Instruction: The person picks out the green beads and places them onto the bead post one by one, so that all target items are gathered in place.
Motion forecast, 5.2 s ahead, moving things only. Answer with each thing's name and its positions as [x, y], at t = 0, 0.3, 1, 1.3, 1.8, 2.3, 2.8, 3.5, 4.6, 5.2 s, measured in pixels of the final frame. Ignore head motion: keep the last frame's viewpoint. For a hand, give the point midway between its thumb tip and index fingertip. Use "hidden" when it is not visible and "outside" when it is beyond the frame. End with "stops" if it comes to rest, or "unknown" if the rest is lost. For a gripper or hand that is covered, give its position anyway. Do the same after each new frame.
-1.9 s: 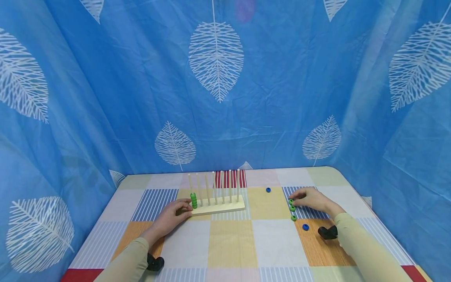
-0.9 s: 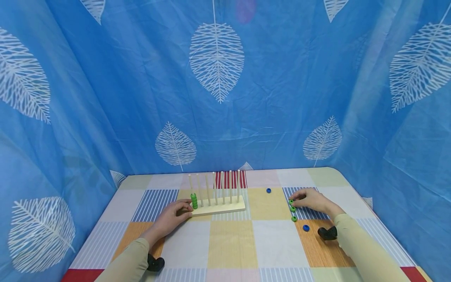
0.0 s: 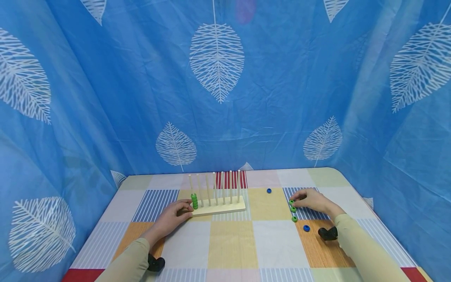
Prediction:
green bead: [292, 202] [292, 202] [292, 202] [292, 199] [289, 189] [280, 179] [265, 169] [244, 164] [218, 163] [205, 166]
right hand: [294, 205] [294, 205] [294, 205] [294, 202] [291, 192] [284, 180] [268, 170] [247, 166] [220, 164] [206, 167]

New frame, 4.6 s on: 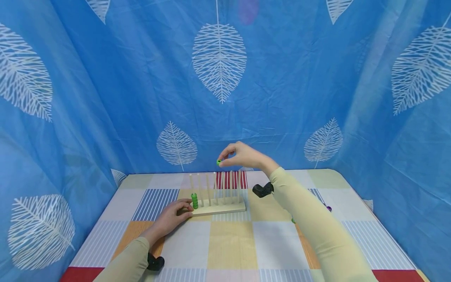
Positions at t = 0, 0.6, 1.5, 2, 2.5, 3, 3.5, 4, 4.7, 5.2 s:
green bead: [219, 163] [205, 165] [193, 170] [190, 172] [190, 173] [194, 192] stops
right hand: [221, 164] [208, 167] [194, 172] [192, 173] [192, 174] [192, 174] [212, 165] [248, 173] [280, 198] [293, 207]

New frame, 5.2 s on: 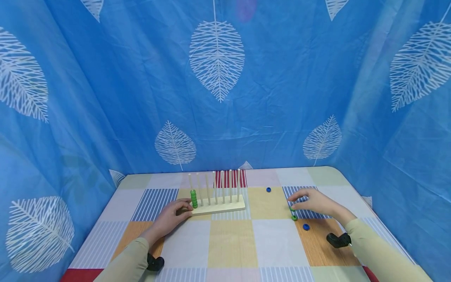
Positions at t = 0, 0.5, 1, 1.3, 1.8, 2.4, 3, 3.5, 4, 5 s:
green bead: [292, 208] [292, 208] [292, 208] [292, 208] [292, 208] [292, 208] [292, 208] [293, 208] [293, 208] [290, 190]
right hand: [293, 205] [297, 207] [296, 209] [296, 209] [295, 209] [295, 209] [296, 209] [296, 210] [295, 210] [293, 191]

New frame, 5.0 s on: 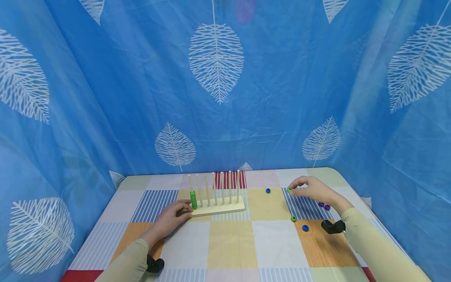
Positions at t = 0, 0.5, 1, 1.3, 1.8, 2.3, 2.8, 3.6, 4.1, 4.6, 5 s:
green bead: [290, 190] [282, 179] [270, 170] [262, 166] [246, 164] [232, 164] [219, 165] [202, 167] [194, 168] [189, 171] [188, 173]
right hand: [293, 192] [285, 180] [273, 171] [264, 167] [248, 164] [233, 165] [221, 166] [205, 167] [195, 169] [191, 172] [190, 173]

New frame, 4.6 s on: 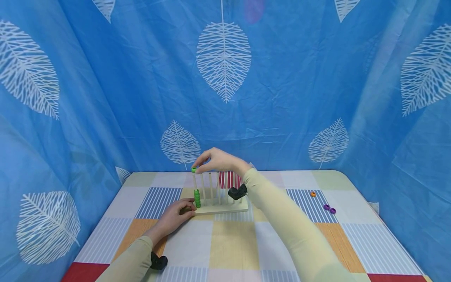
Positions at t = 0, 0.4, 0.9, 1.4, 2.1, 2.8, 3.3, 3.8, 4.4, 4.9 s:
green bead: [194, 170] [193, 172] [193, 172] [193, 172] [196, 188] stops
right hand: [196, 171] [195, 172] [194, 172] [195, 173] [194, 174] [219, 163] [261, 169] [283, 190] [298, 213] [301, 220]

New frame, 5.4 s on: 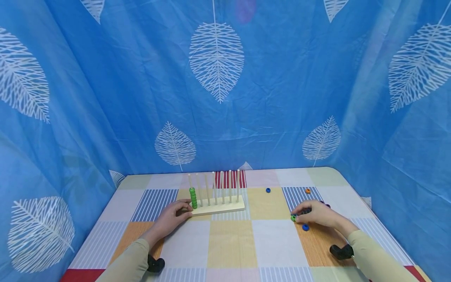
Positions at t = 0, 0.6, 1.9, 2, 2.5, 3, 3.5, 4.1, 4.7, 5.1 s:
green bead: [293, 218] [293, 217] [294, 218] [294, 218] [293, 218] [293, 217] [293, 218] [288, 198] [272, 178] [255, 170]
right hand: [296, 218] [296, 219] [296, 219] [296, 219] [296, 219] [296, 219] [296, 219] [290, 199] [275, 179] [259, 171]

